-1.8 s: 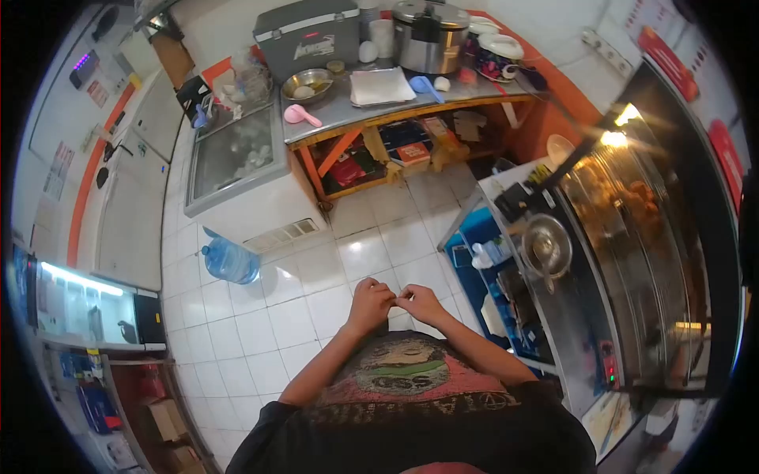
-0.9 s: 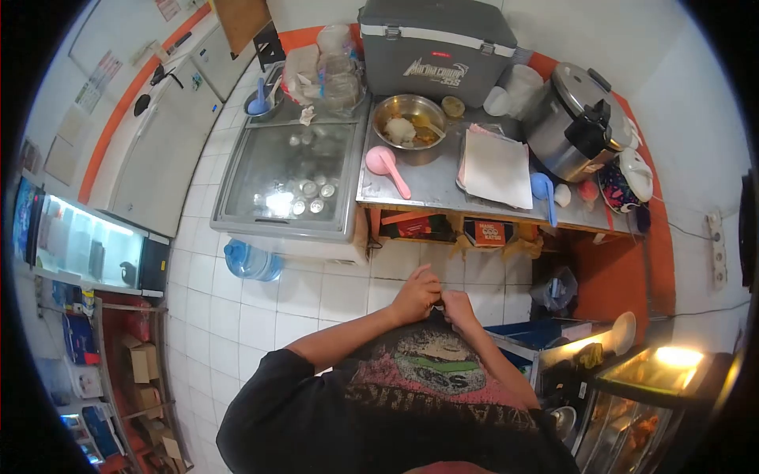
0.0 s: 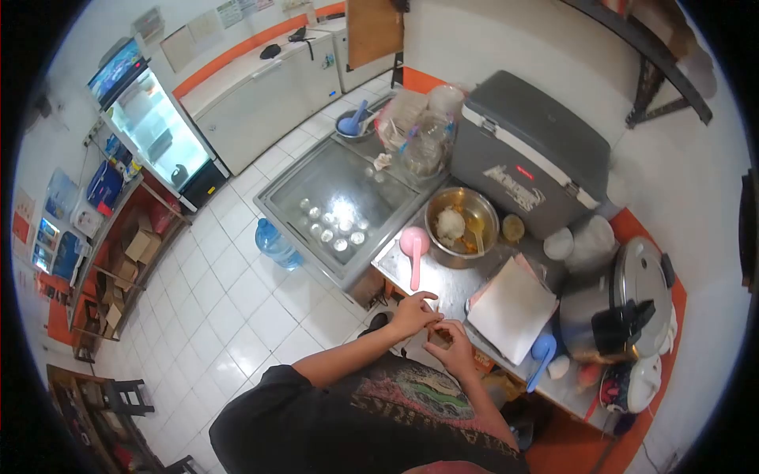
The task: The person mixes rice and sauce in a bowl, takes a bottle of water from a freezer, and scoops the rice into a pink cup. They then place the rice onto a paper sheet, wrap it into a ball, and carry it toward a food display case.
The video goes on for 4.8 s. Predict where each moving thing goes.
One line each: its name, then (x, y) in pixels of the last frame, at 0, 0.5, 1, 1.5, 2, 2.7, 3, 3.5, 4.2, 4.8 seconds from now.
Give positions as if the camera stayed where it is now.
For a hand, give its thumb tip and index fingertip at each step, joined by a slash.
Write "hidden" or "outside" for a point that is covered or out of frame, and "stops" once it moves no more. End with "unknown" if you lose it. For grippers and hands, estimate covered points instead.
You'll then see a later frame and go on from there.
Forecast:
orange sauce packet: (434, 324) (393, 249) (382, 256) (395, 258) (406, 260) (406, 238) (411, 242) (434, 244) (443, 226) (441, 227)
left hand: (440, 315)/(436, 301) (387, 238)/(389, 228) (383, 251)/(385, 252) (390, 257)/(389, 253) (400, 254)/(404, 253) (406, 234)/(407, 232) (409, 239)/(411, 239) (430, 240)/(433, 238) (440, 218)/(440, 218) (443, 215)/(441, 219)
right hand: (429, 343)/(437, 331) (402, 248)/(404, 248) (391, 244)/(393, 247) (403, 253)/(402, 265) (417, 253)/(414, 262) (414, 233)/(415, 241) (415, 242)/(415, 253) (444, 253)/(441, 259) (450, 231)/(450, 231) (448, 227)/(452, 225)

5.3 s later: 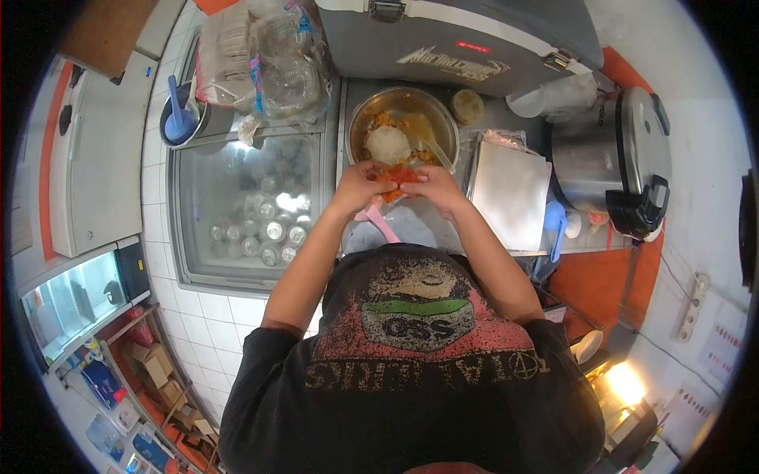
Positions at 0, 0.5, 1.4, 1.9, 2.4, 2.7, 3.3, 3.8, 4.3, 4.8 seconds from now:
orange sauce packet: (397, 180) (398, 178) (415, 189) (390, 186) (404, 175) (421, 189) (402, 169) (394, 165) stops
left hand: (395, 187)/(390, 173) (393, 173)/(387, 173) (410, 189)/(410, 186) (386, 186)/(388, 182) (405, 179)/(402, 170) (412, 174)/(411, 174) (400, 171)/(393, 159) (396, 160)/(393, 157) (392, 162)/(390, 162) (388, 152)/(386, 155)
right hand: (403, 186)/(401, 177) (407, 158)/(410, 156) (433, 186)/(438, 186) (553, 266)/(548, 270) (559, 297)/(561, 298) (471, 208)/(474, 189) (409, 172)/(406, 167) (404, 163)/(399, 162) (405, 161)/(402, 163) (403, 153)/(400, 156)

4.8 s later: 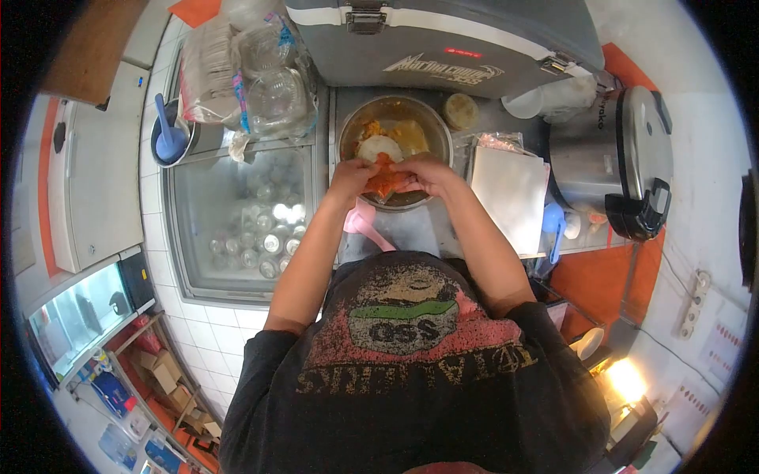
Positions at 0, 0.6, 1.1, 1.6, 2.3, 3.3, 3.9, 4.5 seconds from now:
orange sauce packet: (384, 178) (389, 179) (386, 177) (300, 113) (279, 99) stops
yellow-stained rice paddle: (413, 139) (413, 139) (413, 139) (413, 139) (418, 146) (395, 147) (387, 128) (411, 141)
left hand: (378, 166)/(378, 168) (376, 167)/(373, 167) (372, 164)/(370, 165) (285, 124)/(284, 120) (324, 150)/(316, 138) (340, 157)/(340, 157) stops
right hand: (394, 166)/(391, 169) (383, 163)/(387, 167) (387, 171)/(386, 172) (431, 176)/(426, 169) (428, 167)/(434, 154) (412, 150)/(420, 147) (405, 135)/(411, 128) (429, 152)/(436, 143)

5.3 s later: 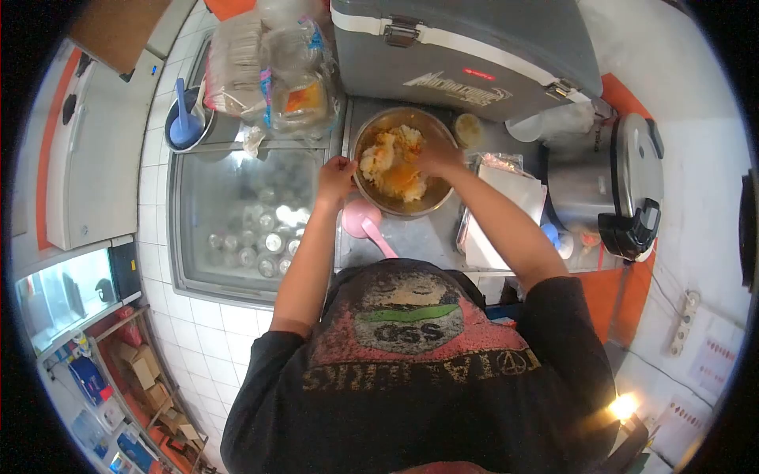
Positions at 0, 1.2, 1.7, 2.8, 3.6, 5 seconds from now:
yellow-stained rice paddle: (406, 175) (429, 145) (436, 173) (403, 148) (395, 168) (406, 159)
right hand: (421, 156)/(429, 151) (435, 153)/(437, 145) (440, 168)/(443, 164) (420, 153)/(429, 148) (426, 167)/(418, 165) (423, 164)/(427, 167)

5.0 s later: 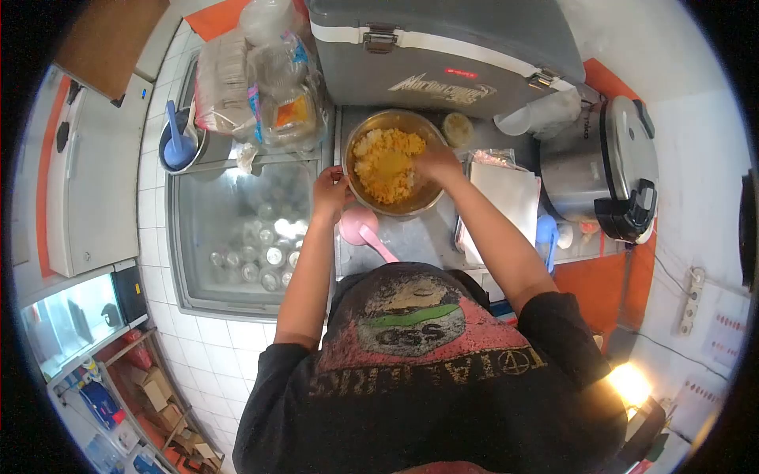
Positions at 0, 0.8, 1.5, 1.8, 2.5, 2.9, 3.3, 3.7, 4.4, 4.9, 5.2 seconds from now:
yellow-stained rice paddle: (397, 164) (404, 154) (423, 182) (392, 165) (391, 139) (403, 166) (391, 148) (420, 141) (403, 172) (404, 148) (396, 145)
left hand: (347, 176)/(345, 171) (348, 174)/(346, 170) (348, 176)/(345, 172) (348, 176)/(345, 173) (348, 178)/(345, 173) (348, 176)/(345, 172) (348, 177)/(346, 172) (349, 178)/(346, 174) (327, 193)/(323, 186) (245, 309)/(234, 316) (250, 295)/(239, 306)
right hand: (415, 167)/(419, 169) (423, 165)/(424, 160) (429, 179)/(430, 178) (413, 171)/(412, 177) (411, 138)/(415, 136) (423, 150)/(423, 150) (408, 160)/(408, 156) (433, 155)/(437, 154) (418, 156)/(418, 163) (421, 148)/(435, 153) (418, 147)/(430, 150)

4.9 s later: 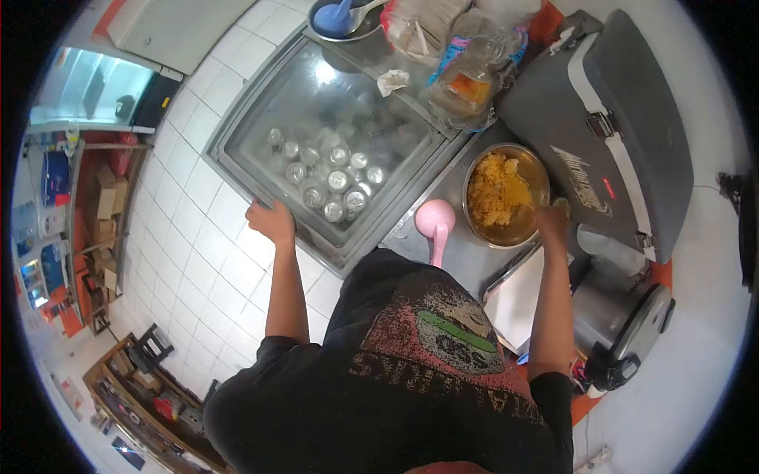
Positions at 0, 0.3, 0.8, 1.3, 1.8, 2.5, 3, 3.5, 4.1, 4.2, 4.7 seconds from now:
yellow-stained rice paddle: (518, 193) (520, 189) (531, 209) (537, 228) (547, 218) (562, 245) (566, 251) (565, 252) (560, 249) (559, 248) (537, 219)
sliding glass freezer lid: (326, 148) (322, 144) (375, 75) (401, 73) stops
water bottle with blue cap: hidden hidden hidden hidden hidden (317, 138) (328, 84) (346, 57) (347, 37) (360, 34) (379, 36)
left hand: (276, 206)/(257, 203) (292, 197)/(271, 198) (340, 121)/(342, 112) (392, 144)/(392, 136) (385, 150)/(382, 141) (328, 174)/(331, 148) (344, 102)/(343, 79) (364, 78)/(348, 62) (367, 47)/(347, 31) (378, 46)/(364, 27) (398, 50)/(382, 28)
right hand: (531, 206)/(535, 217) (537, 206)/(538, 214) (540, 228)/(535, 236) (542, 249)/(535, 252) (549, 240)/(541, 245) (561, 270)/(552, 267) (563, 279)/(552, 275) (562, 279)/(551, 274) (556, 277)/(546, 273) (556, 276)/(547, 272) (533, 232)/(534, 235)

